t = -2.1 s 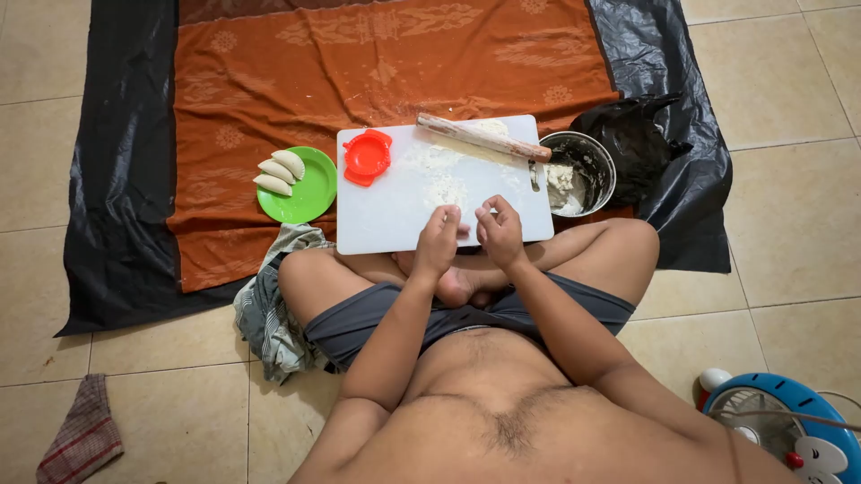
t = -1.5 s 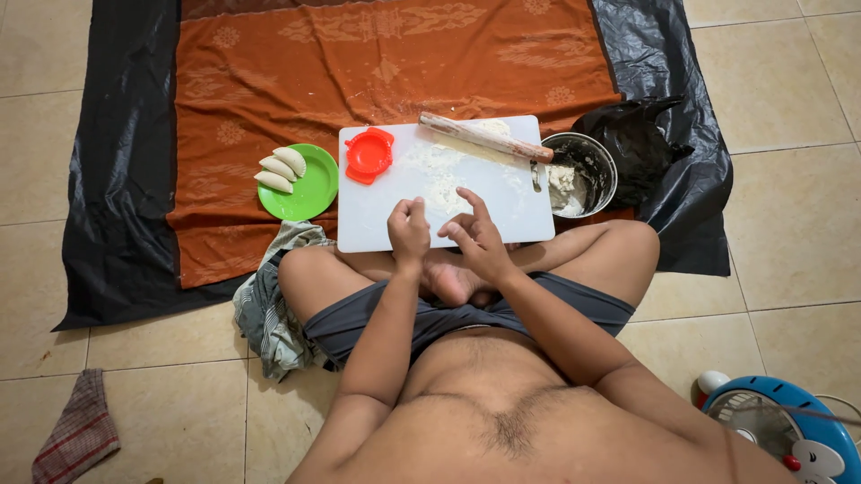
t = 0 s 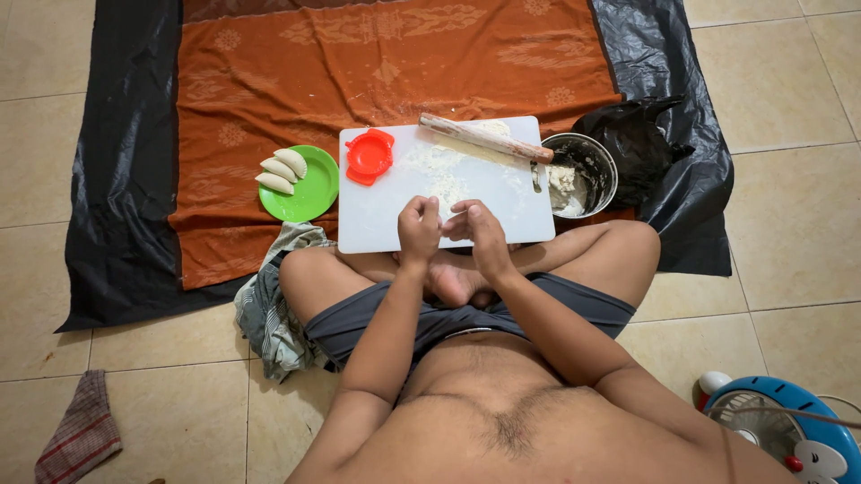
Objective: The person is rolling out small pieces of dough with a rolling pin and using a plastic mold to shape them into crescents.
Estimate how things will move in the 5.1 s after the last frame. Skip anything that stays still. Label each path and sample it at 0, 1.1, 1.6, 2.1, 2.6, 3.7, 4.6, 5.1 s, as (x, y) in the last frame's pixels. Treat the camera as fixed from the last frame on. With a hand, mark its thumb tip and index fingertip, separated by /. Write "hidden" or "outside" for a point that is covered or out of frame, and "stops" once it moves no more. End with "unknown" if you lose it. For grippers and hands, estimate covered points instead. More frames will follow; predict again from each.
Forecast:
small piece of white dough: (421, 215) (466, 218) (411, 216) (489, 220) (472, 218) (486, 228) (421, 223) (490, 218)
left hand: (433, 198)/(437, 217) (453, 207)/(457, 195) (417, 194)/(425, 210) (450, 203)/(457, 192) (461, 211)/(460, 200) (443, 205)/(459, 203) (428, 202)/(440, 224) (452, 205)/(452, 192)
right hand: (477, 205)/(454, 208) (482, 194)/(466, 199) (450, 222)/(445, 218) (471, 202)/(470, 216) (485, 189)/(476, 193) (464, 217)/(464, 228) (453, 224)/(445, 216) (472, 203)/(471, 219)

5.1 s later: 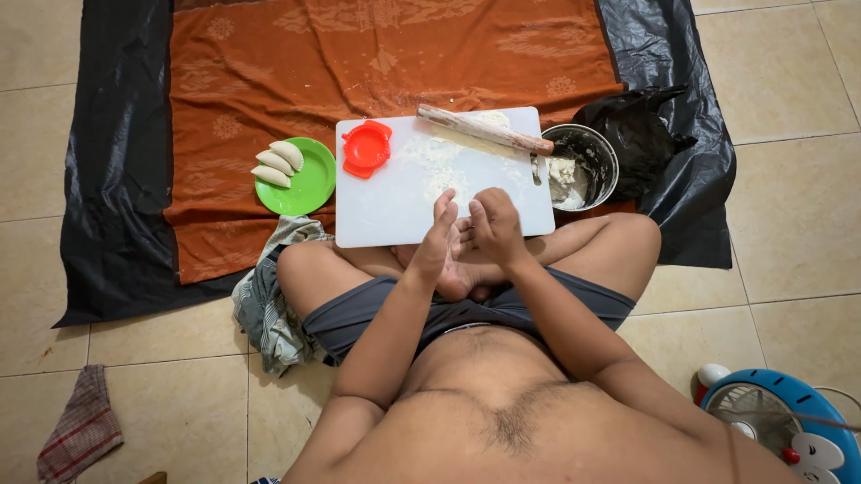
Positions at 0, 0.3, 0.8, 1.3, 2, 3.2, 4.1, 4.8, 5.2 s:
small piece of white dough: (491, 214) (500, 215) (416, 209) (449, 213) (458, 208) (489, 217) (448, 223) (471, 213) (417, 213)
left hand: (453, 200)/(452, 188) (453, 204)/(457, 203) (422, 191)/(433, 197) (433, 193)/(441, 198) (466, 209)/(461, 194) (455, 205)/(456, 202) (432, 194)/(447, 196) (462, 208)/(456, 194) (427, 192)/(433, 208)
right hand: (473, 199)/(472, 214) (473, 200)/(493, 208) (474, 216)/(457, 179) (451, 217)/(439, 217) (474, 198)/(461, 190) (461, 210)/(482, 208) (460, 223)/(438, 203) (491, 186)/(478, 185) (456, 216)/(442, 208)

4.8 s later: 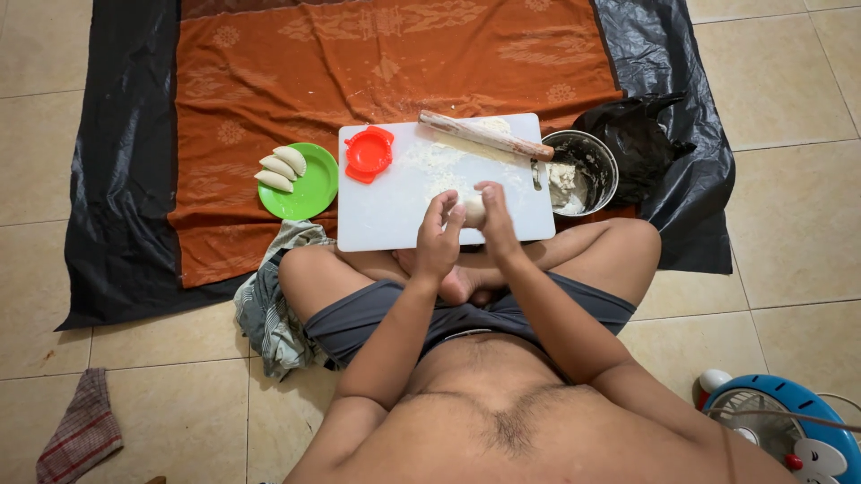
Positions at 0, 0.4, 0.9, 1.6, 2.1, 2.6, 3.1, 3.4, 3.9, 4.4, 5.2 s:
small piece of white dough: (472, 212) (417, 212) (475, 220) (435, 212) (441, 226) (475, 230) (416, 213) (431, 216) (470, 209) (438, 177) (452, 187)
left hand: (463, 207)/(457, 193) (428, 191)/(434, 207) (440, 193)/(437, 189) (443, 204)/(429, 189) (422, 198)/(440, 210) (442, 213)/(452, 214) (423, 198)/(420, 194) (429, 183)/(434, 207) (428, 187)/(443, 190) (403, 190)/(406, 193) (392, 201)/(394, 202)
right hand: (492, 185)/(479, 184) (457, 215)/(443, 207) (463, 208)/(456, 215) (456, 224)/(452, 196) (452, 229)/(437, 209) (446, 224)/(467, 234) (454, 217)/(441, 190) (458, 213)/(443, 190) (442, 196)/(457, 200) (418, 175)/(421, 161) (441, 168)/(436, 164)

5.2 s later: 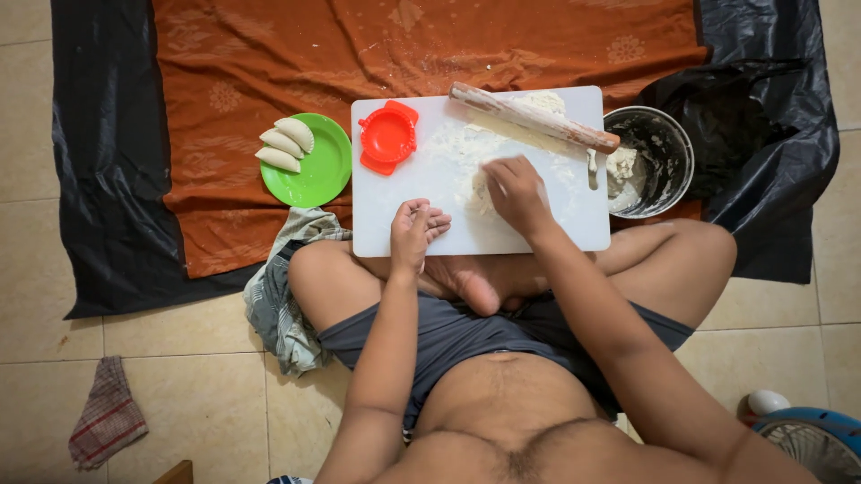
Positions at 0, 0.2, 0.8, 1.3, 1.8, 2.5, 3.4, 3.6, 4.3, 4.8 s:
wooden rolling pin: (534, 117) (534, 117) (534, 117) (534, 117) (518, 142) (512, 182) (505, 171) (501, 183) (504, 178) (508, 172)
left hand: (425, 206)/(427, 203) (426, 207)/(427, 204) (434, 206)/(434, 203) (438, 202)/(436, 200) (433, 202)/(433, 199) (474, 152)/(450, 120) (465, 146)/(437, 118) (470, 166)/(441, 137) (468, 163)/(438, 135) (475, 149)/(448, 119)
right hand: (488, 173)/(482, 170) (486, 182)/(498, 176) (479, 191)/(473, 180) (479, 188)/(481, 171) (538, 175)/(547, 145) (543, 162)/(545, 140) (523, 131)/(533, 111) (522, 164)/(532, 143) (519, 151)/(534, 132) (528, 134)/(546, 117)

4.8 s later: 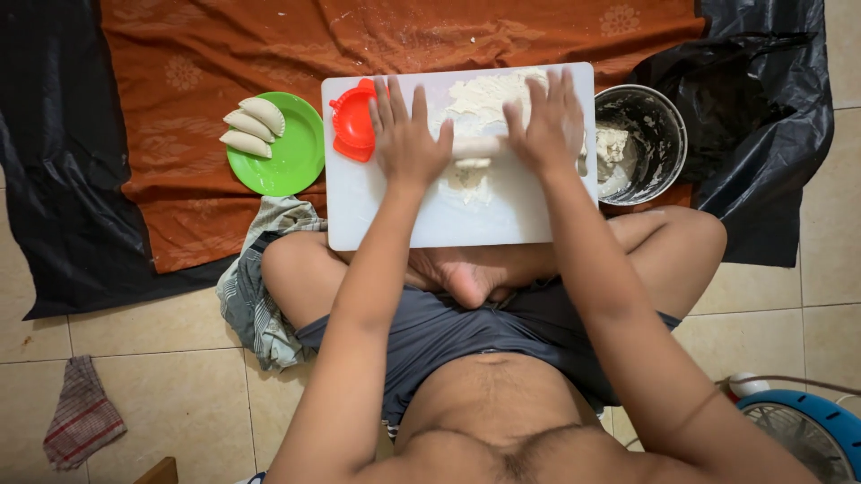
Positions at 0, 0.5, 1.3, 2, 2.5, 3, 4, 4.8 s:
small piece of white dough: (472, 156) (469, 165) (473, 152) (477, 149) (475, 156) (479, 157) (474, 175) (469, 180)
wooden rolling pin: (487, 145) (484, 176) (488, 141) (491, 131) (488, 173) (494, 146) (501, 156) (499, 200)
left hand: (448, 121)/(416, 87) (449, 170)/(413, 142) (450, 114)/(412, 80) (458, 101)/(427, 71) (455, 160)/(421, 130) (462, 119)/(432, 87) (480, 211)/(471, 178) (429, 190)/(402, 167)
right hand: (508, 103)/(528, 81) (507, 164)/(519, 140) (496, 100)/(521, 81) (499, 84)/(527, 64) (502, 159)/(516, 135) (510, 114)/(528, 95) (536, 186)/(550, 166) (525, 211)/(529, 186)

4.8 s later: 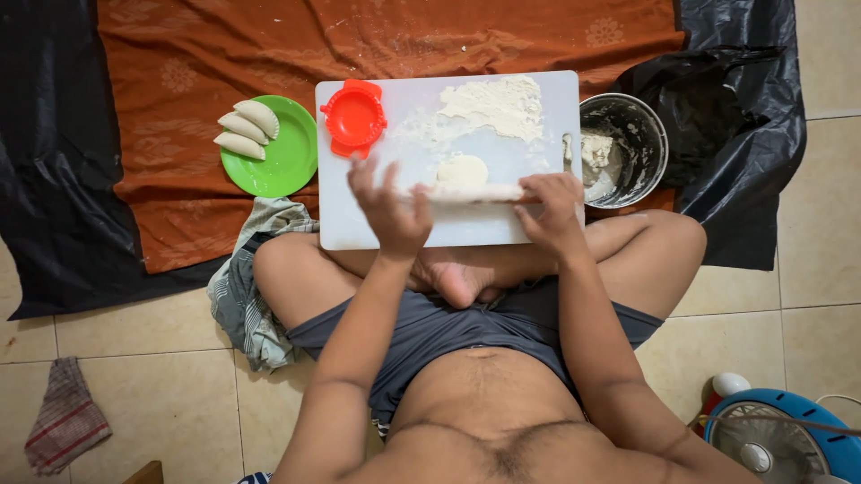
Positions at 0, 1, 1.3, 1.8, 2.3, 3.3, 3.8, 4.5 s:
wooden rolling pin: (490, 194) (481, 186) (478, 148) (479, 183) (479, 153) (475, 169) (480, 145) (477, 149)
left hand: (423, 184)/(398, 161) (451, 157)/(421, 121) (436, 90)/(407, 70) (446, 158)/(418, 133) (441, 106)/(409, 75) (441, 147)/(403, 114) (447, 106)/(405, 73) (444, 128)/(409, 93)
right hand: (515, 208)/(519, 183) (497, 168)/(512, 144) (491, 101)/(513, 86) (488, 177)/(513, 145) (490, 117)/(515, 85) (483, 177)/(502, 141) (483, 113)/(509, 89) (483, 118)/(499, 92)

